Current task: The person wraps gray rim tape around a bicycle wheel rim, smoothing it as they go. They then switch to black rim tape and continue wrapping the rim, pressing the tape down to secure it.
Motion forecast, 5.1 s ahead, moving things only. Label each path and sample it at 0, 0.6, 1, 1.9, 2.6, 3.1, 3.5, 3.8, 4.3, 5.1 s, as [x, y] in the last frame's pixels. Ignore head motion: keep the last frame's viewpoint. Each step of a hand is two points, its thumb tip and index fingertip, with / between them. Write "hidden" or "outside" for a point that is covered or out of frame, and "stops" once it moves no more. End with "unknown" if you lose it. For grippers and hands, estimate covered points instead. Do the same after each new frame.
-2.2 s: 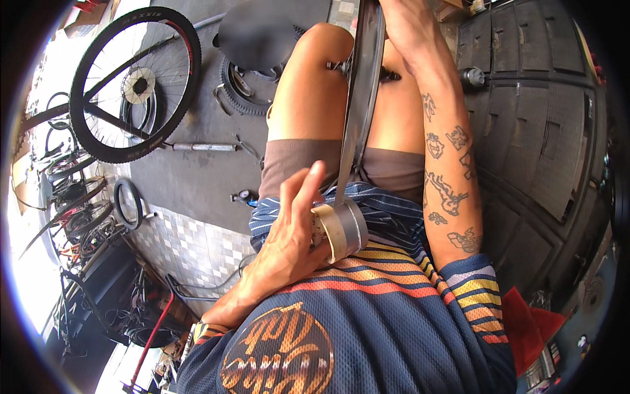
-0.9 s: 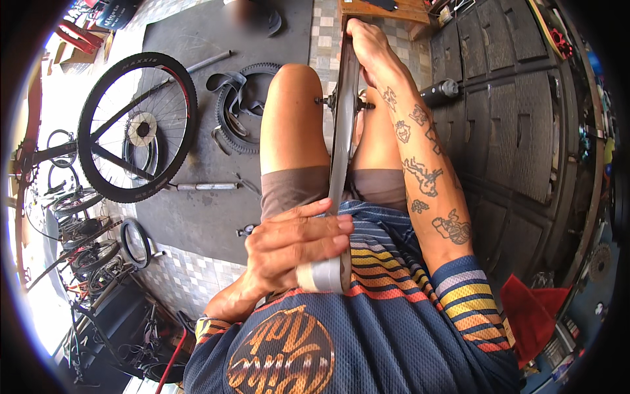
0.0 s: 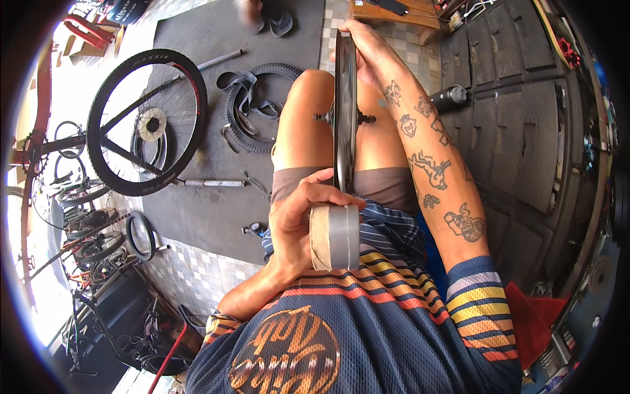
small spoked bicycle wheel without tire: [345, 117] [351, 117] [341, 116] [347, 118] [353, 114] [363, 112] [357, 121] [352, 118] [348, 128] [346, 122]
large gray tape roll: [335, 237] [350, 261] [343, 256] [347, 245] [344, 247] [353, 258] [356, 255] [355, 261] [344, 281] [338, 274]
left hand: [358, 233]/[338, 200] [361, 275]/[367, 252] [355, 275]/[353, 247] [356, 245]/[347, 214] [352, 263]/[345, 218] [343, 255]/[353, 222] [339, 243]/[346, 224] [348, 245]/[346, 211] [354, 279]/[359, 236] [356, 246]/[329, 226]
right hand: [338, 27]/[334, 38] [349, 27]/[343, 37] [341, 25]/[334, 29] [342, 20]/[340, 31] [348, 18]/[354, 29] [360, 7]/[348, 24] [381, 82]/[370, 98] [366, 55]/[372, 97] [338, 25]/[346, 54] [352, 24]/[346, 32]

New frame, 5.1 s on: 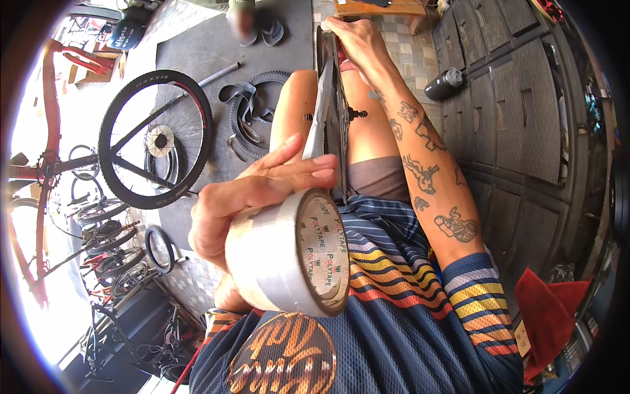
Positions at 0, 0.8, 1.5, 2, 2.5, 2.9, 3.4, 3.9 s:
small spoked bicycle wheel without tire: [333, 115] [338, 119] [331, 121] [329, 96] [331, 120] [337, 120] [332, 119] [339, 72]
large gray tape roll: [290, 253] [337, 255] [326, 243] [316, 160] [313, 36] [308, 48] [304, 22] [301, 96]
left hand: [307, 223]/[281, 205] [361, 237]/[339, 216] [355, 241]/[330, 212] [325, 137]/[311, 124] [311, 26]/[319, 16] [316, 39]/[317, 29] [365, 100]/[319, 51] [345, 114]/[335, 107]
right hand: [321, 20]/[320, 29] [331, 16]/[331, 33] [359, 65]/[361, 71] [336, 152]/[336, 101] [339, 94]/[333, 65] [319, 24]/[317, 29] [325, 29]/[317, 24] [324, 27]/[334, 21]

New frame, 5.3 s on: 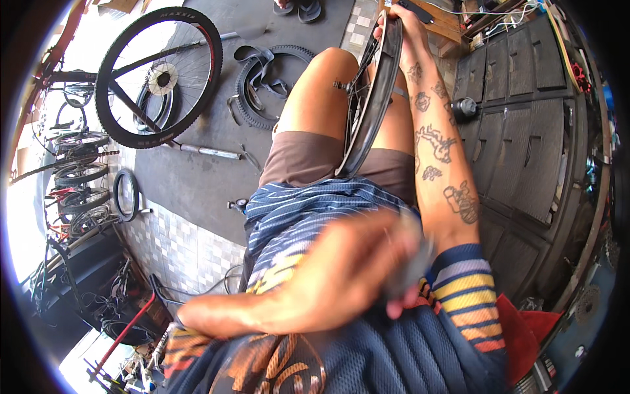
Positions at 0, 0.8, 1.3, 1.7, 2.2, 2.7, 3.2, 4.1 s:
small spoked bicycle wheel without tire: [374, 91] [364, 76] [346, 63] [348, 57] [353, 63] [355, 67] [363, 76] [373, 81]
large gray tape roll: [408, 258] [298, 66] [233, 91] [231, 116] stops
left hand: [399, 207]/[409, 221] [305, 100]/[303, 78] [244, 116]/[242, 108] [311, 124]/[306, 105] [376, 146]/[376, 129] [379, 145]/[380, 128] [372, 143]/[375, 129] [363, 159]/[351, 111]
right hand: [387, 10]/[379, 16] [391, 56]/[399, 35] [400, 79]/[403, 52] [397, 76]/[404, 66] [413, 77]/[407, 65] [410, 84]/[408, 77] [408, 78]/[410, 67] [387, 99]/[388, 61]

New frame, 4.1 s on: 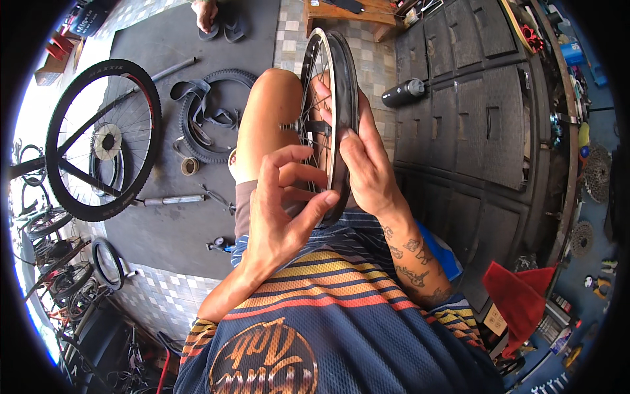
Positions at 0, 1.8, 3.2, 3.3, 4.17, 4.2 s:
small spoked bicycle wheel without tire: [330, 128] [299, 133] [313, 119] stops
dark plastic cabinet drawer: [491, 126] [491, 126] [491, 126] [491, 126] [477, 126] [478, 125]
left hand: [333, 194]/[308, 148] [271, 130]/[292, 91] [172, 83]/[187, 60] [173, 83]/[188, 59] [185, 123]/[194, 102] [186, 124]/[195, 104]
right hand: [342, 127]/[333, 82] [290, 151]/[295, 95] [437, 126]/[436, 104] [486, 157]/[477, 155] [461, 164]/[478, 160] [464, 162]/[479, 161]

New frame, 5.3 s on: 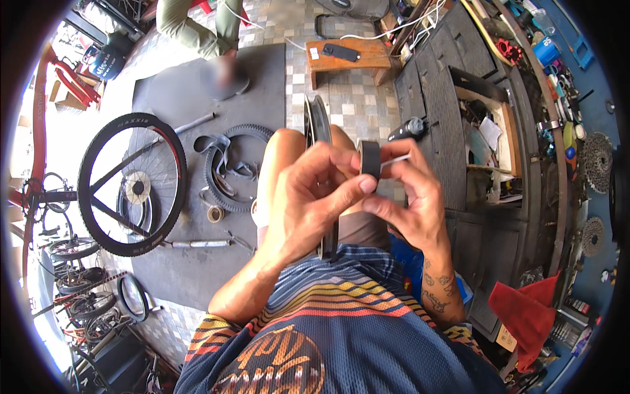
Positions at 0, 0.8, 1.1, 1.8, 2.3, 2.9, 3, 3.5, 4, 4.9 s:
small spoked bicycle wheel without tire: [321, 138] [321, 172] [335, 150] [352, 172] [357, 171] [313, 175] [309, 175] [312, 188] stops
small black tape roll: [369, 160] [219, 188] [211, 196] [254, 179] [258, 180] [292, 208] [291, 208] [280, 167] [306, 171] [319, 160]
left hand: [366, 182]/[360, 162] [222, 187]/[220, 191] [213, 184]/[206, 182] [264, 172]/[264, 162] [266, 175]/[266, 164] [312, 211]/[306, 196] [312, 213]/[305, 195] [288, 194]/[230, 143] [319, 209]/[264, 140] [313, 193]/[310, 174]
right hand: [358, 208]/[369, 172] [326, 201]/[319, 156] [338, 181]/[340, 141] [375, 190]/[367, 116] [378, 194]/[361, 127] [320, 214]/[313, 173] [327, 211]/[320, 169] [326, 166]/[323, 137] [310, 163]/[307, 148] [319, 203]/[313, 133]

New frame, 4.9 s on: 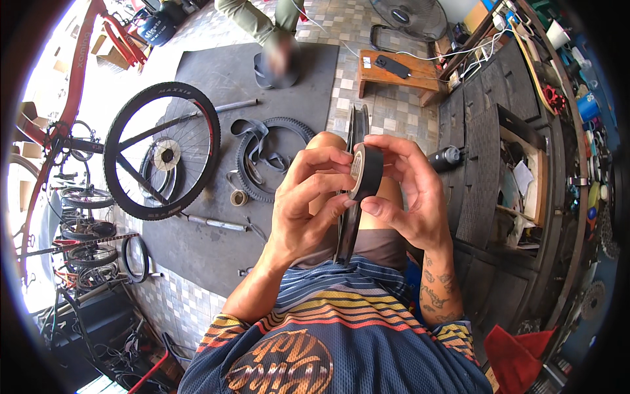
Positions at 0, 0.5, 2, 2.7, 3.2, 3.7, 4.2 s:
small black tape roll: [365, 171] [367, 172] [347, 161] [346, 161] [344, 160] [345, 162] [337, 160]
left hand: [351, 201]/[354, 182] [353, 205]/[357, 185] [356, 192]/[349, 172] [356, 192]/[350, 173] [352, 190]/[348, 173] [350, 193]/[349, 174] [346, 190]/[341, 170]
right hand: [357, 213]/[365, 143] [362, 202]/[370, 141] [367, 183]/[371, 174] [365, 180]/[373, 171] [368, 177]/[375, 166] [370, 173]/[377, 165] [366, 174]/[371, 158]

